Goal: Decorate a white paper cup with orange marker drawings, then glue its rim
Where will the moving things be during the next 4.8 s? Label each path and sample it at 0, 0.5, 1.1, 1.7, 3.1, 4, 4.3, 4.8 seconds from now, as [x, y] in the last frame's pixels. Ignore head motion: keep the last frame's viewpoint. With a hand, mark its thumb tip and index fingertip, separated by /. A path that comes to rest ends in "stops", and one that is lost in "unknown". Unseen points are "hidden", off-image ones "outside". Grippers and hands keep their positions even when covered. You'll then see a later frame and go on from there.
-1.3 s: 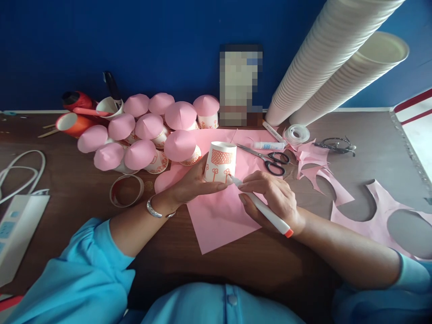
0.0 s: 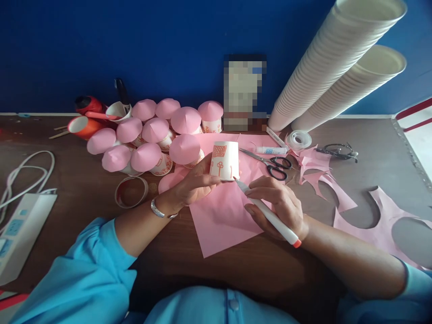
left hand: [226, 179]/[231, 164] [233, 187]/[232, 163] stops
right hand: [248, 203]/[245, 196] [246, 201]/[243, 195] [248, 195]/[245, 191] [249, 194]/[246, 194] stops

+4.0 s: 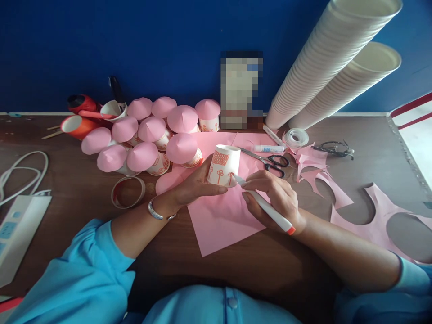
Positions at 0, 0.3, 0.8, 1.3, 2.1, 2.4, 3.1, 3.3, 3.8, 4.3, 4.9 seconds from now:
white paper cup with orange drawings: [224, 167] [224, 166] [223, 166] [224, 166] [223, 165] [223, 165] [224, 159] [220, 159] [222, 163] stops
left hand: [229, 191]/[232, 158] [229, 190]/[233, 158] [230, 189]/[232, 158] [229, 190]/[231, 159] [230, 187]/[232, 158] [231, 188]/[232, 157] [229, 180]/[234, 163] [224, 179]/[230, 159] [231, 184]/[232, 161] stops

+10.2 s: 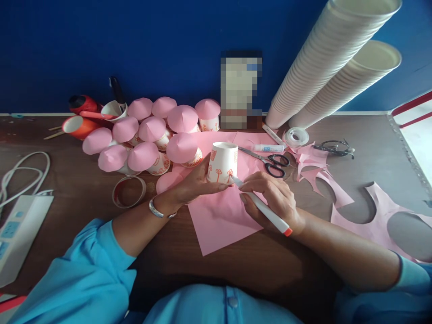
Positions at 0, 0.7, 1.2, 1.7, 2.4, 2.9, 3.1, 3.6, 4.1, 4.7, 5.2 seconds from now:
white marker with orange end: [261, 206] [266, 209] [266, 203] [264, 204] [261, 214] [263, 221] [270, 214] [272, 209] [271, 210] stops
left hand: [230, 188]/[230, 158] [232, 182]/[236, 161] [231, 180]/[233, 162] [229, 183]/[229, 165] [232, 193]/[237, 170] [232, 196]/[238, 176] [234, 191]/[234, 176] [235, 188]/[235, 178] [234, 189]/[234, 171] [234, 189]/[236, 167] [234, 191]/[234, 165]
right hand: [244, 191]/[240, 193] [246, 193]/[244, 195] [248, 190]/[244, 188] [248, 194]/[244, 192] [241, 210]/[239, 204] [243, 216]/[238, 207] [245, 201]/[245, 200] [250, 194]/[250, 199] [249, 192]/[249, 198] [247, 190]/[246, 198] [246, 192]/[244, 198]

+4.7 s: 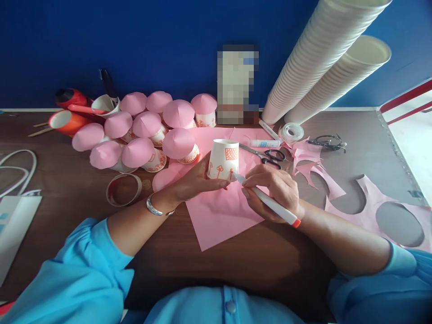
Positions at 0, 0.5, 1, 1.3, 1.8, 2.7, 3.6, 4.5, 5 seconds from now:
white marker with orange end: [267, 201] [266, 200] [267, 199] [266, 200] [267, 198] [266, 199] [265, 199] [264, 201] [274, 183]
right hand: [245, 184]/[244, 190] [244, 186]/[242, 191] [246, 183]/[244, 188] [245, 184]/[244, 189] [246, 183]/[244, 188] [246, 182]/[245, 188] [246, 182]/[244, 188] [244, 185]/[243, 190] [252, 184]/[247, 169]

